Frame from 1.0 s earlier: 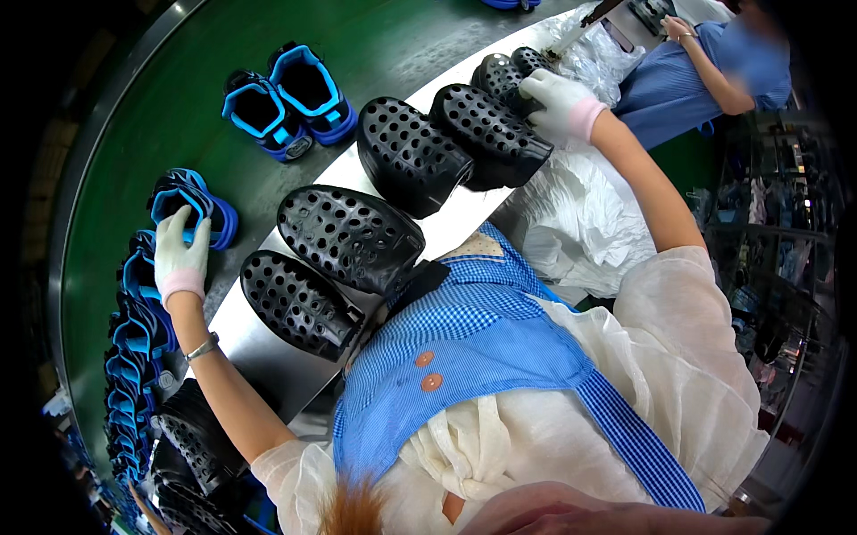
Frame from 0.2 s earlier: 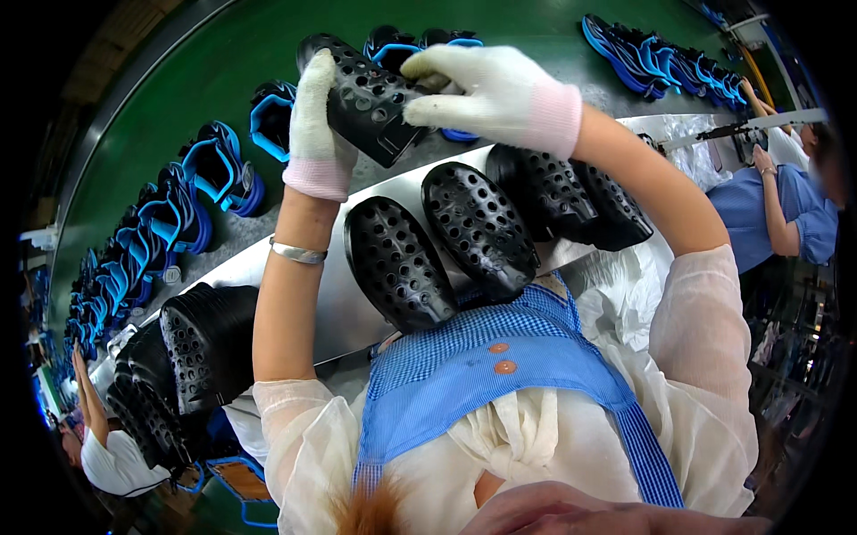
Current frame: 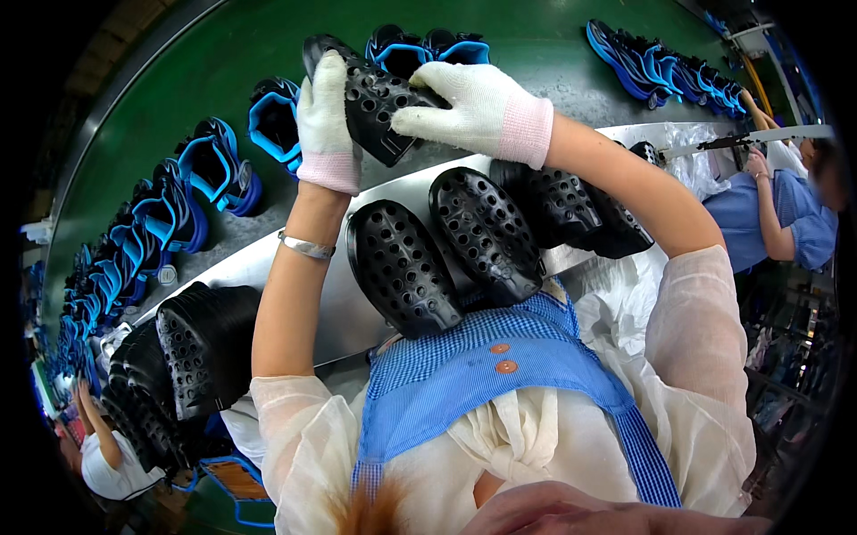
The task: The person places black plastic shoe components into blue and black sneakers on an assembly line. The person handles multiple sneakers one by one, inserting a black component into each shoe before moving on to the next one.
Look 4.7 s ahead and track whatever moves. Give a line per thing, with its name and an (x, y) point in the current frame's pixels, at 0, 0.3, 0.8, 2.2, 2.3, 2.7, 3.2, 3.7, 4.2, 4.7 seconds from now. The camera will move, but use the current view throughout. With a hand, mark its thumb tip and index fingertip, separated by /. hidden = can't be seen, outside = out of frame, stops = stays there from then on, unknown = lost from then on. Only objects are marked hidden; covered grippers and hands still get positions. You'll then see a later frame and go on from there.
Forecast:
black perforated plastic shoe insert: (368, 100) (426, 89) hidden hidden hidden hidden hidden hidden hidden hidden
black perforated plastic shoe insert: hidden hidden hidden hidden hidden (654, 149) (657, 159) (573, 74) (431, 78) (468, 86)
blue and black sneaker: (398, 56) (398, 56) (388, 78) (401, 95) (396, 85) (393, 83) (385, 96) (388, 88) stops
left hand: (330, 58)/(350, 58) (401, 101)/(390, 89) (424, 115)/(419, 107) (424, 130)/(411, 124) (428, 126)/(413, 122) (423, 123)/(418, 121) (418, 124)/(399, 115) (417, 95)/(406, 71) (442, 76)/(457, 73) (464, 110)/(448, 108)
right hand: (396, 125)/(435, 112) (453, 98)/(473, 92) (427, 77)/(434, 73) (659, 131)/(658, 114) (670, 153)/(671, 136) (659, 173)/(665, 153) (659, 185)/(671, 172) (595, 118)/(601, 78) (482, 118)/(485, 86) (504, 99)/(515, 91)

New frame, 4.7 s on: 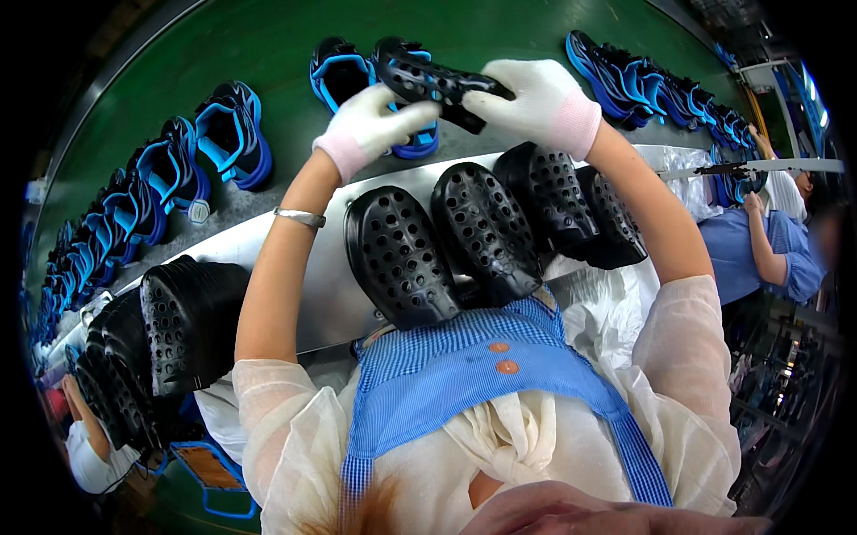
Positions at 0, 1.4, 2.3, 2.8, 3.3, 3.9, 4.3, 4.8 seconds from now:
blue and black sneaker: (408, 104) (401, 98) (392, 97) (394, 97) (390, 98) (380, 97) (378, 97) (395, 95)
pair of blue and black sneakers: (613, 80) (613, 80) (599, 84) (534, 81) (505, 84) stops
left hand: (429, 112)/(418, 107) (437, 139)/(416, 125) (424, 141)/(403, 141) (424, 141)/(403, 144) (412, 137)/(394, 132) (397, 131)/(379, 124) (394, 133)/(377, 121) (416, 86)/(412, 66)
right hand: (471, 101)/(490, 93) (415, 97)/(404, 87) (618, 94)/(629, 93) (544, 89)/(554, 91) (642, 159)/(641, 153) (633, 222)/(637, 203) (638, 222)/(642, 202) (676, 179)/(686, 171)

